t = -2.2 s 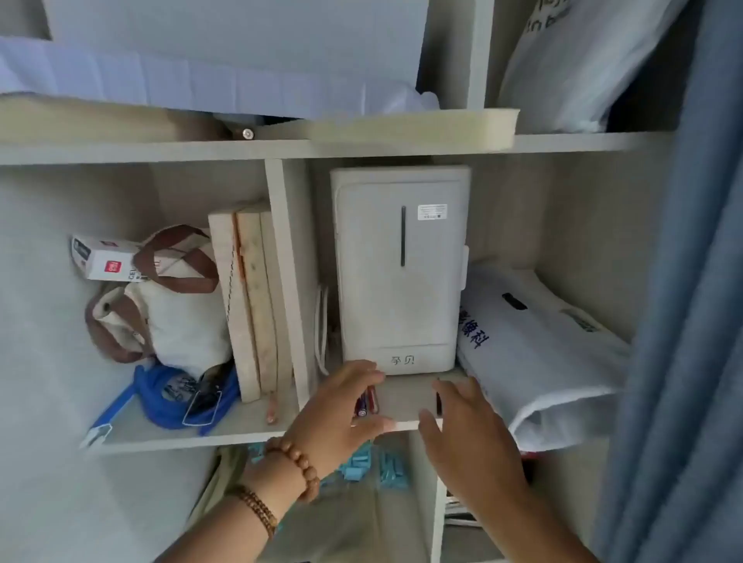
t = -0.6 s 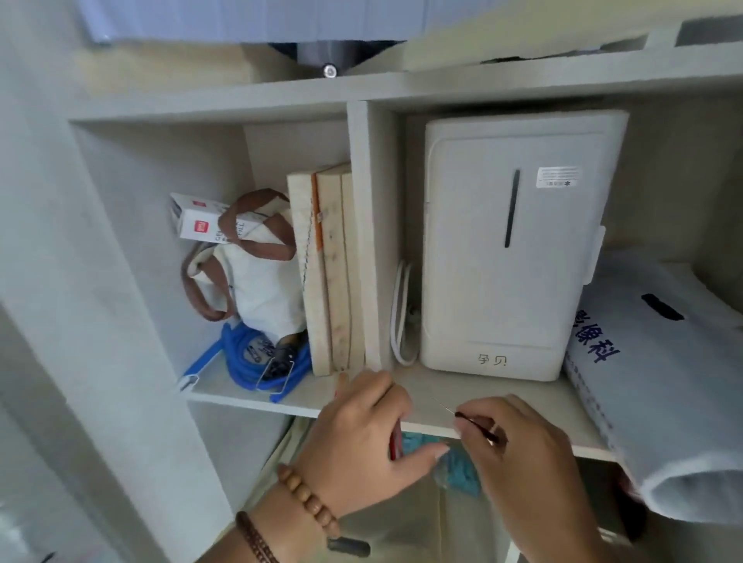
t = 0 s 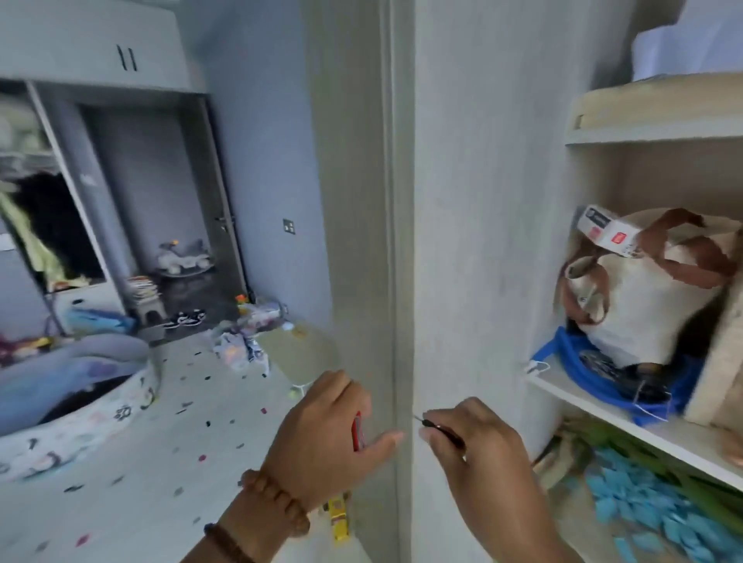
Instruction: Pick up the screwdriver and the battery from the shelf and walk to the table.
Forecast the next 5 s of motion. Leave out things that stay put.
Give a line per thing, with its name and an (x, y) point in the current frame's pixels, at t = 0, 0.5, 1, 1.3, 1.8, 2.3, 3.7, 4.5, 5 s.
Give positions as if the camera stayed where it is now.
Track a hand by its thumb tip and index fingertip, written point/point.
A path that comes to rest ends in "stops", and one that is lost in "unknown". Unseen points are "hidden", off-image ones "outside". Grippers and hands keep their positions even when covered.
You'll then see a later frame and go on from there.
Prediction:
small black-handled screwdriver: (442, 432) (195, 385) (187, 316) (192, 296) (180, 272) (199, 257) (259, 263) (278, 332) (284, 341)
bunch of three red and blue batteries: (356, 434) (99, 407) (128, 329) (142, 305) (144, 274) (170, 255) (249, 250) (267, 322) (272, 331)
left hand: (397, 430)/(356, 421) (138, 399)/(109, 396) (155, 321)/(135, 324) (165, 299)/(148, 301) (161, 270)/(149, 273) (182, 254)/(173, 255) (254, 256)/(256, 255) (272, 328)/(273, 326) (277, 337)/(278, 334)
right hand: (424, 432)/(420, 426) (186, 389)/(182, 394) (186, 320)/(183, 321) (190, 299)/(189, 301) (175, 274)/(176, 273) (197, 259)/(198, 258) (256, 262)/(257, 263) (275, 332)/(276, 333) (282, 342)/(282, 341)

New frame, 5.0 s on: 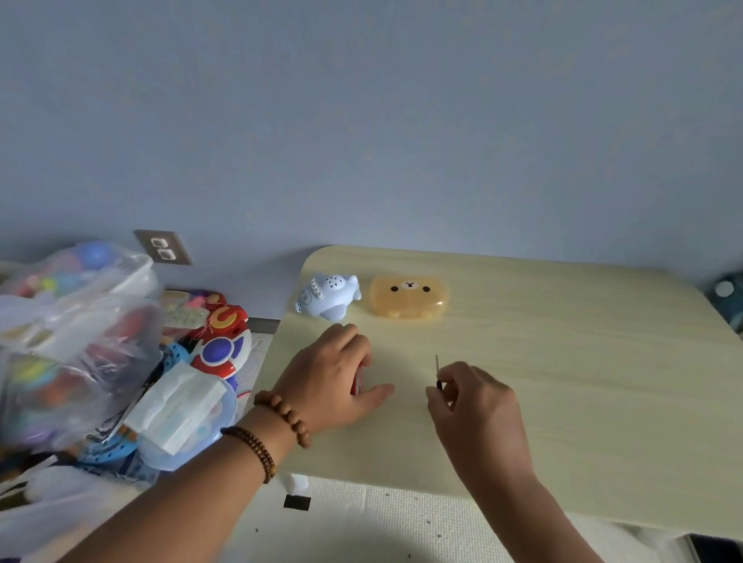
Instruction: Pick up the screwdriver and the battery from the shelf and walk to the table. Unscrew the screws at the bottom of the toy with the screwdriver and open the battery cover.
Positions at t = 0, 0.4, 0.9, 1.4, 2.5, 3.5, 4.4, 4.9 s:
small black-handled screwdriver: (439, 384) (435, 395) (435, 393) (437, 399) (436, 403) (438, 436) (463, 399) (500, 374)
bunch of three red and blue batteries: (355, 382) (361, 385) (364, 383) (361, 399) (350, 408) (350, 408) hidden hidden
light blue airplane toy: (327, 296) (327, 296) (327, 296) (327, 296) (338, 293) (415, 381) (409, 385) (414, 389)
left hand: (391, 388)/(361, 367) (391, 400)/(364, 377) (392, 403)/(367, 378) (397, 403)/(369, 381) (359, 320)/(334, 270) (428, 397)/(426, 332) (416, 412)/(418, 348) (420, 414)/(421, 355)
right hand: (436, 392)/(440, 389) (429, 391)/(429, 391) (426, 386)/(424, 392) (424, 400)/(431, 405) (420, 405)/(428, 408) (416, 420)/(424, 355) (471, 406)/(465, 410) (503, 373)/(501, 379)

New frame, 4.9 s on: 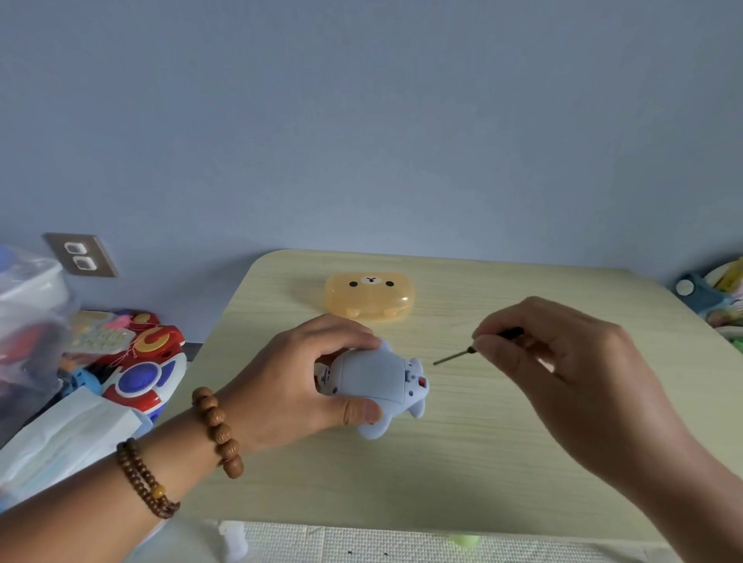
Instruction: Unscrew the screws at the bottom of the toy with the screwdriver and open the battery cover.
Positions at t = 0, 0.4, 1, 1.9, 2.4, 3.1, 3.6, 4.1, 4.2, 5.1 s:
small black-handled screwdriver: (477, 348) (458, 361) (440, 364) (450, 363) (451, 367) (452, 369) (451, 369) (448, 372) (449, 372) (520, 396)
light blue airplane toy: (374, 387) (378, 388) (379, 388) (380, 393) (382, 393) stops
light blue battery cover: (371, 377) (375, 379) (380, 381) (379, 386) (380, 385) (378, 386) (377, 388) stops
left hand: (382, 412)/(382, 343) (386, 418)/(387, 345) (390, 420)/(394, 346) (390, 425)/(394, 353) (391, 426)/(395, 354) (393, 425)/(393, 353) (389, 426)/(392, 355) (392, 428)/(393, 356) stops
right hand: (480, 346)/(478, 352) (456, 361)/(457, 370) (425, 344)/(471, 363) (429, 366)/(451, 359) (433, 371)/(447, 358) (447, 363)/(453, 368) (435, 366)/(445, 354) (430, 370)/(446, 365) (429, 365)/(452, 370) (504, 374)/(528, 402)

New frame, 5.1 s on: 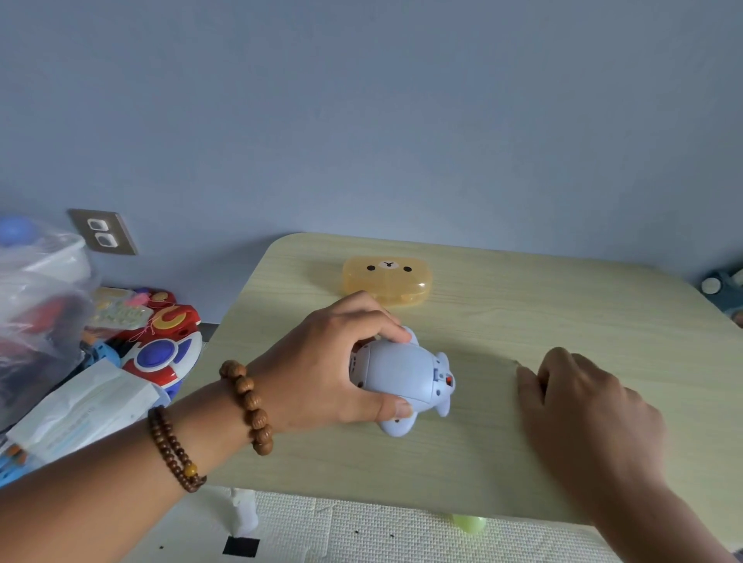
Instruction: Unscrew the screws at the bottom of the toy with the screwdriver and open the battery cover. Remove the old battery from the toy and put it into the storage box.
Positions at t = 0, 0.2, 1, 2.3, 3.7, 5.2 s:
light blue airplane toy: (402, 378) (402, 379) (408, 378) (454, 371) (406, 425) (406, 369)
light blue battery cover: (399, 373) (401, 372) (409, 366) hidden hidden (248, 332)
left hand: (411, 412)/(413, 340) (410, 412)/(412, 341) (422, 414)/(421, 336) (472, 363)/(436, 339) (451, 348)/(427, 340) (262, 291)/(236, 318)
right hand: (523, 362)/(547, 391) (523, 363)/(547, 393) (417, 433)/(419, 339) (425, 422)/(422, 373) (411, 415)/(408, 356) (423, 406)/(424, 339)

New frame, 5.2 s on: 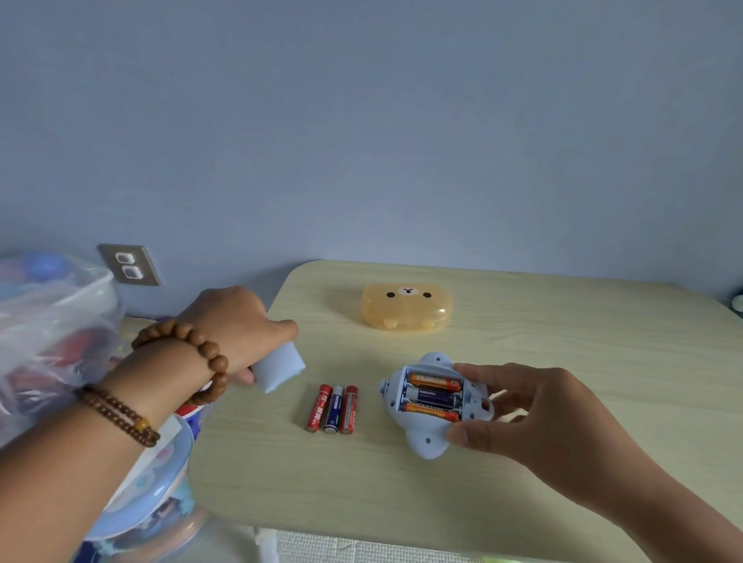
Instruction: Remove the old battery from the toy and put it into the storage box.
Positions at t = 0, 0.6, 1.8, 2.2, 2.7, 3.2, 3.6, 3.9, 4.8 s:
light blue battery cover: (277, 366) (290, 378) (295, 367) stops
translucent yellow bear-face storage box: (406, 306) (406, 306) (406, 306) (406, 306) (399, 270) (412, 280) (410, 275) (409, 280) (422, 307)
left hand: (287, 322)/(261, 350) (292, 316)/(254, 336) (438, 450)/(442, 346) (435, 445)/(443, 352) (386, 315)/(347, 240) (390, 319)/(396, 269) (398, 303)/(395, 255) (406, 322)/(399, 267) (403, 336)/(386, 327)
right hand: (454, 440)/(450, 369) (451, 440)/(450, 372) (446, 452)/(443, 372) (432, 307)/(432, 263) (392, 299)/(391, 248) (416, 315)/(394, 251) (414, 295)/(390, 241) (415, 275)/(393, 248) (424, 244)/(432, 270)

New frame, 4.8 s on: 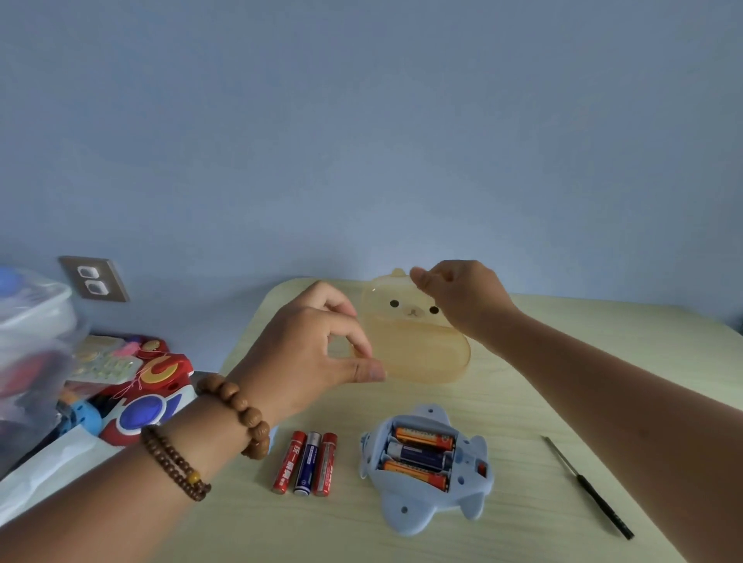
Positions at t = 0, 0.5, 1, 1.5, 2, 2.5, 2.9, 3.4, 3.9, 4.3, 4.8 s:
light blue airplane toy: (425, 465) (425, 465) (425, 465) (424, 464) (435, 478) (443, 489) (444, 474) (439, 473) (430, 474) (417, 463) (417, 462)
translucent yellow bear-face storage box: (413, 337) (410, 364) stops
orange battery: (423, 438) (423, 438) (423, 438) (419, 435) (422, 435) (426, 434) (429, 434) (429, 430) (407, 396) (389, 369) (367, 340)
left hand: (390, 375)/(370, 362) (395, 408)/(380, 396) (350, 437)/(354, 359) (372, 482)/(375, 399) (450, 424)/(426, 400) (453, 424)/(425, 409) (455, 455)/(438, 423) (453, 443)/(441, 423) (424, 427)/(439, 412) (428, 359)/(408, 347) (396, 373)/(390, 300)
right hand: (416, 264)/(424, 293) (404, 303)/(403, 311) (436, 332)/(432, 298) (428, 546)/(415, 429) (434, 535)/(420, 407) (429, 547)/(418, 412) (430, 541)/(421, 424) (427, 538)/(418, 423) (423, 538)/(421, 424) (425, 553)/(427, 412) (428, 550)/(427, 411)

